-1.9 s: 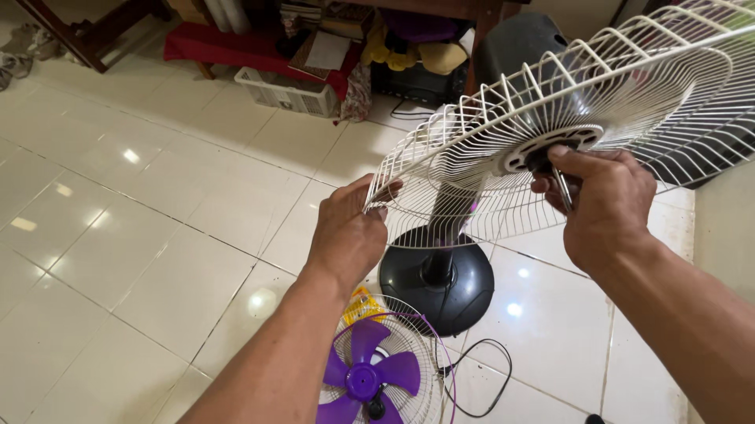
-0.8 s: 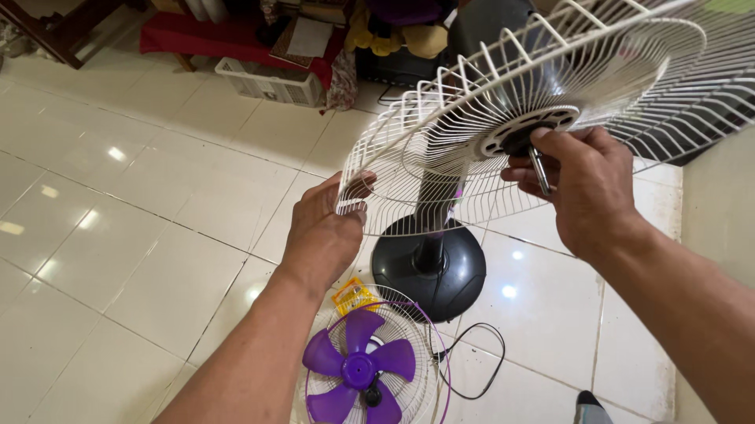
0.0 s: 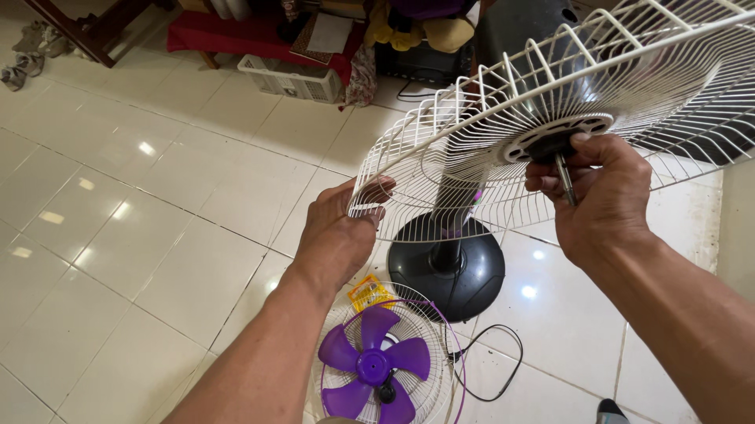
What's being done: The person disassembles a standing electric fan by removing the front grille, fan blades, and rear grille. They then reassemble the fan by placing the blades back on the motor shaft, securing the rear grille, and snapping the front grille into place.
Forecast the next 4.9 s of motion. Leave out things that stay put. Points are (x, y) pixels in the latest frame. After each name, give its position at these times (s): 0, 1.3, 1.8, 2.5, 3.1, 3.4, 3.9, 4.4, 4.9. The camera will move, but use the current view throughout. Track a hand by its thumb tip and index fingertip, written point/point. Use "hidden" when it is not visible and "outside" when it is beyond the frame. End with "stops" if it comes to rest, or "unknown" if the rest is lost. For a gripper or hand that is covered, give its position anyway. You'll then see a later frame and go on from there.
purple fan blade: (373, 366) (373, 366) (373, 366) (362, 397) (368, 390) (371, 391) (387, 380) (488, 363) (582, 271)
black blade cap: (386, 392) (386, 392) (386, 392) (386, 392) outside outside (404, 392) (498, 385) (635, 307)
white rear fan grille: (554, 130) (603, 281) stops
black grille lock nut: (552, 147) hidden hidden hidden hidden hidden hidden hidden (580, 281)
left hand: (375, 213)/(390, 189) (257, 380)/(232, 338) (299, 396)/(289, 368) (349, 420)/(338, 416) outside/(337, 415) (333, 422)/(336, 415) outside/(345, 415) outside/(408, 408) (546, 350)/(502, 332)
right hand: (580, 141)/(564, 139) (427, 354)/(447, 339) (415, 391)/(431, 374) outside outside/(374, 421) outside/(388, 419) (405, 395)/(409, 390) (506, 386)/(501, 383) (657, 315)/(649, 320)

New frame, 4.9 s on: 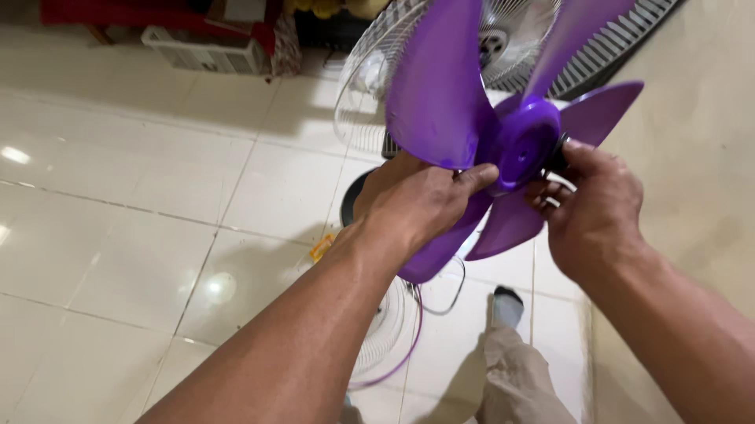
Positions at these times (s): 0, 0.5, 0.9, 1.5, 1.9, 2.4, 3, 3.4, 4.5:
purple fan blade: (519, 147) (555, 129) (544, 144) (535, 144) (541, 140) (554, 149) (537, 121) (540, 126) (544, 112)
black blade cap: (558, 155) (579, 150) (574, 160) (573, 160) (581, 157) (588, 167) (558, 145) (556, 153) (556, 173)
left hand: (491, 177)/(456, 184) (485, 145)/(469, 155) (475, 161)/(487, 138) (479, 163)/(479, 152) (481, 172)/(465, 150) (496, 195)/(432, 156) (495, 133)/(452, 153) (508, 154)/(481, 150) (495, 145)/(479, 100)
right hand: (573, 147)/(568, 153) (607, 149)/(580, 139) (599, 158)/(565, 141) (598, 164)/(570, 152) (611, 155)/(583, 138) (618, 156)/(590, 140) (581, 136)/(557, 128) (572, 141)/(567, 136) (580, 164)/(561, 153)

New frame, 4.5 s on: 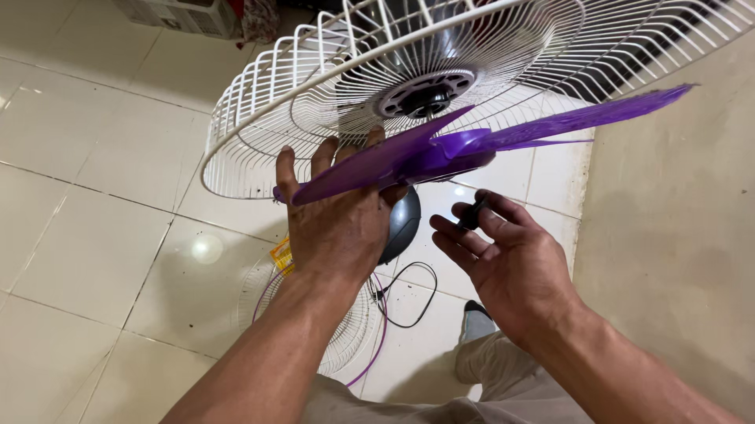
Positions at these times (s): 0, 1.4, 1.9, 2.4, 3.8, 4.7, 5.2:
purple fan blade: (446, 155) (445, 128) (455, 144) (435, 126) (456, 96) (430, 97) (394, 99)
black blade cap: (471, 214) (459, 176) (460, 187) (459, 169) (458, 154) (450, 149) (455, 140)
white rear fan grille: (427, 87) (427, 87) (427, 87) (360, 85) (367, 88) (353, 36) (353, 36)
left hand: (399, 186)/(380, 135) (384, 193)/(366, 149) (327, 247)/(296, 240) (329, 209)/(297, 99) (306, 185)/(306, 101) (320, 261)/(301, 257) (390, 174)/(357, 106)
right hand: (489, 211)/(476, 193) (473, 157)/(454, 152) (468, 162)/(453, 157) (474, 146)/(454, 156) (476, 111)/(445, 142) (462, 88)/(427, 122) (467, 101)/(427, 117)

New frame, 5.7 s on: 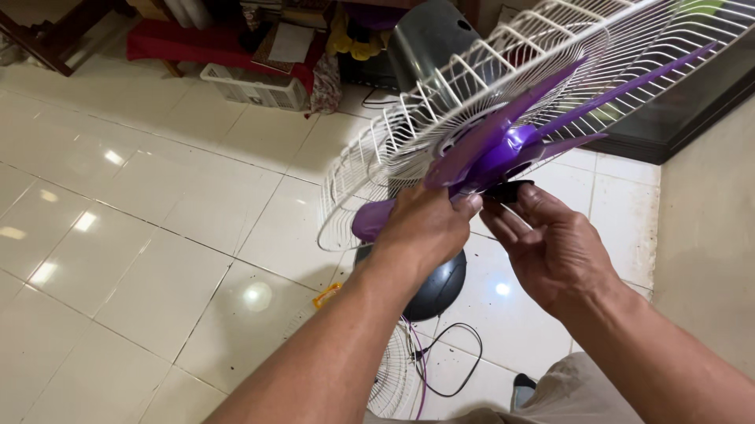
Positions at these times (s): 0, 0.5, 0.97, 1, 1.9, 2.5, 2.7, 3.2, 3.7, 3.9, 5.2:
purple fan blade: (495, 155) (498, 159) (494, 157) (495, 155) (480, 144) (461, 144) (456, 138) (444, 135) (437, 138) (433, 140) (454, 144)
black blade cap: (507, 191) (502, 189) (496, 188) (496, 186) (483, 169) (463, 168) (460, 163) (448, 155) (442, 156) (436, 158) (458, 160)
left hand: (478, 196)/(458, 169) (471, 194)/(449, 167) (468, 191)/(453, 176) (468, 191)/(454, 178) (452, 169)/(434, 176) (432, 159)/(416, 144) (441, 173)/(410, 145) (447, 158)/(432, 158) (439, 158)/(430, 161) (432, 161)/(436, 160) (399, 193)/(348, 184)
right hand: (520, 186)/(514, 184) (520, 192)/(514, 177) (506, 191)/(519, 181) (507, 190)/(519, 181) (508, 171)/(508, 165) (486, 189)/(472, 171) (483, 203)/(466, 174) (490, 217)/(453, 181) (485, 200)/(459, 161) (486, 196)/(453, 163) (491, 197)/(474, 167)

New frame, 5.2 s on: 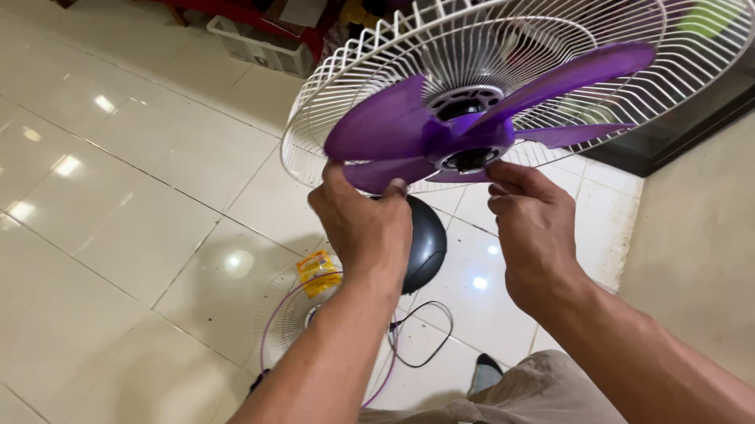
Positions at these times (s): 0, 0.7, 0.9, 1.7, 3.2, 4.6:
purple fan blade: (468, 141) (468, 152) (472, 156) (481, 153) (502, 161) (499, 162)
black blade cap: (470, 159) (473, 171) (478, 177) (482, 185) (503, 198) (504, 198)
left hand: (401, 181)/(351, 161) (426, 154)/(409, 149) (428, 150)/(424, 148) (442, 143)/(446, 143) (465, 155)/(461, 172) (467, 160)/(471, 179)
right hand: (495, 203)/(484, 169) (474, 198)/(473, 179) (481, 192)/(465, 184) (482, 165)/(471, 174) (507, 175)/(487, 180) (498, 190)/(487, 183)

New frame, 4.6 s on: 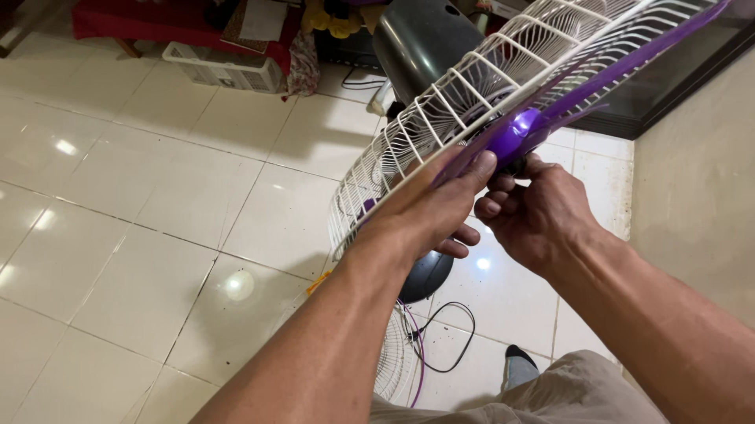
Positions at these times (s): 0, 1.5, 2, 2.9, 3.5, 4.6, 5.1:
purple fan blade: (512, 137) (492, 194) (461, 203) stops
black blade cap: (514, 165) (464, 223) stops
purple grille rim ring: (368, 357) (368, 357) (368, 357) (379, 351) (332, 337) (518, 267) (514, 266)
left hand: (494, 153)/(497, 168) (415, 231)/(410, 183) (352, 331)/(340, 315) (326, 322)/(333, 321) (244, 322)/(262, 312) (309, 272)/(312, 268) (306, 235)/(299, 229)
right hand: (521, 168)/(510, 165) (473, 268)/(471, 261) (420, 331)/(425, 328) (423, 352)/(424, 355) (389, 352)/(396, 347) (730, 267)/(754, 256) (752, 276)/outside

